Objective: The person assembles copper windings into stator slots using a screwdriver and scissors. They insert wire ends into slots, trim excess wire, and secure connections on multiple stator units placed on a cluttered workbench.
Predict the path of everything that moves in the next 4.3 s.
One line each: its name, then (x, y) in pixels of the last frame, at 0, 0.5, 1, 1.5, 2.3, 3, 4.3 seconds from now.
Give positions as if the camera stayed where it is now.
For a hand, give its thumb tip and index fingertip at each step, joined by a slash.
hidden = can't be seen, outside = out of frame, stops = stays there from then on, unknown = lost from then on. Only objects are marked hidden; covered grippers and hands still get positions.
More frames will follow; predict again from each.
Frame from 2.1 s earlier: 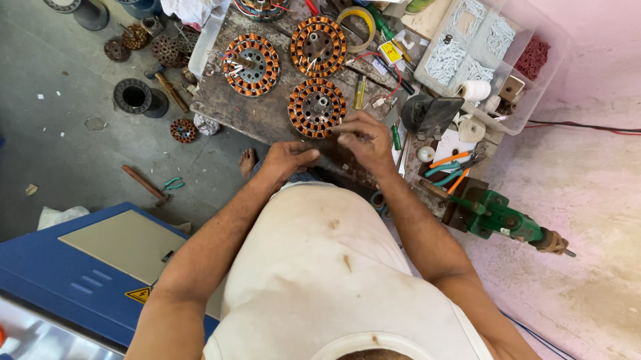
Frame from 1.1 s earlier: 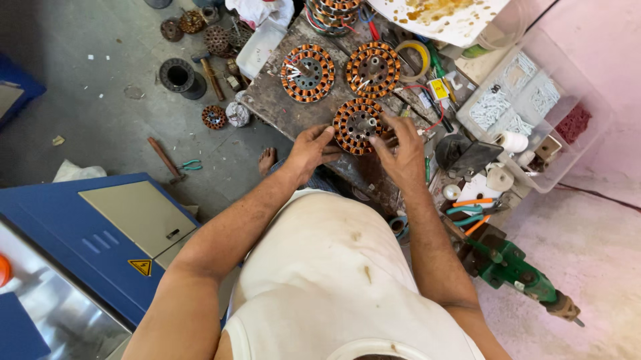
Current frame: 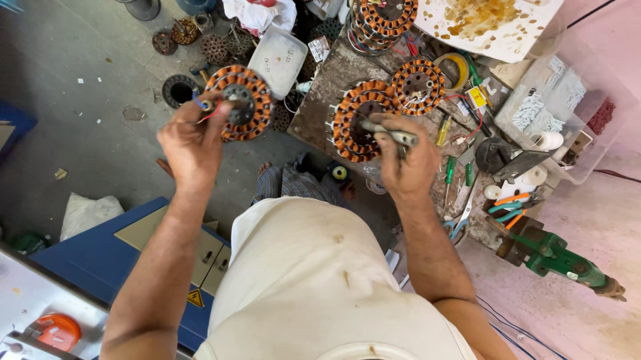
copper-wound stator with dark core: (367, 121) (293, 104) (292, 110) (288, 119) (283, 108) stops
copper-wound stator with grey core and lead wires: (237, 102) (182, 164) (178, 162) (179, 170) (183, 164) (184, 168) (183, 171)
steel shaft: (390, 132) (312, 108) (307, 112) (301, 123) (298, 121) (333, 96) (334, 77)
left hand: (229, 106)/(220, 104) (159, 161)/(154, 158) (156, 161)/(151, 158) (155, 162)/(149, 158) (163, 163)/(158, 160) (166, 166)/(160, 162) (164, 168)/(159, 165)
right hand: (377, 129)/(386, 122) (304, 110)/(309, 102) (296, 113)/(301, 105) (290, 114)/(297, 104) (302, 113)/(301, 101) (324, 91)/(323, 91) (332, 89)/(340, 73)

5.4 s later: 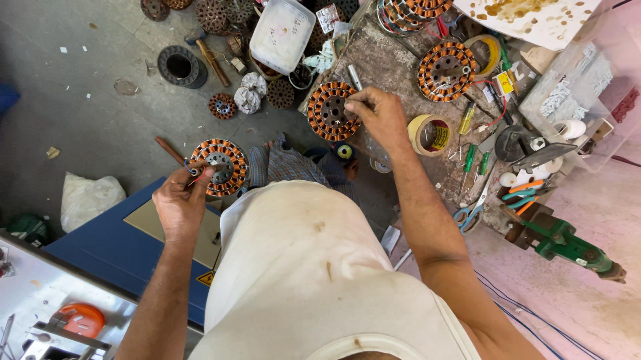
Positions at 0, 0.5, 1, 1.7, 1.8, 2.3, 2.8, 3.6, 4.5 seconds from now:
copper-wound stator with dark core: (335, 111) (334, 110) (337, 108) (338, 116) (341, 127) (415, 130) (454, 172) (419, 162) (410, 154)
copper-wound stator with grey core and lead wires: (218, 167) (220, 165) (217, 165) (226, 159) (231, 155) (326, 123) (389, 92) (381, 77) (381, 77)
left hand: (211, 171)/(203, 164) (212, 170)/(205, 165) (209, 168)/(201, 162) (220, 162)/(211, 162) (227, 158)/(218, 159) (334, 125)/(328, 114) (405, 93)/(399, 84) outside/(355, 9) (356, 6)/(348, 24)
right hand: (350, 106)/(351, 103) (329, 130)/(330, 95) (373, 90)/(407, 54) (328, 153)/(344, 84) (330, 163)/(348, 97) (382, 159)/(427, 120) (415, 195)/(462, 164) (388, 195)/(434, 161) (383, 187)/(425, 155)

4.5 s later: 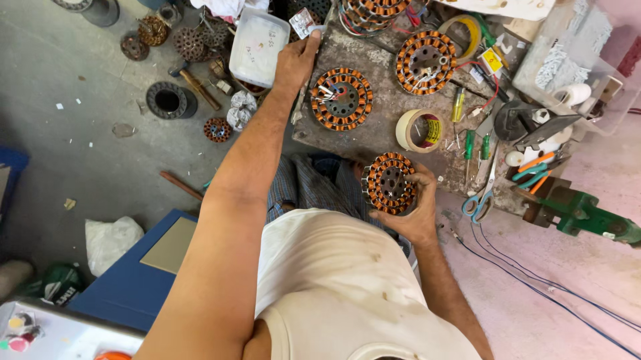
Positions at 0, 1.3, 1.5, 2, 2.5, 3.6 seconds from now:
copper-wound stator with dark core: (391, 183) (390, 195) (397, 198) (417, 204) (503, 169) (500, 135)
left hand: (317, 33)/(315, 48) (256, 184)/(259, 186) (259, 184)/(262, 185) (272, 183)/(275, 184) (389, 174)/(388, 169) (420, 138)/(416, 131)
right hand: (373, 213)/(411, 175) (378, 220)/(413, 182) (384, 223)/(420, 185) (400, 229)/(441, 193) (458, 193)/(504, 158) (455, 175)/(490, 126)

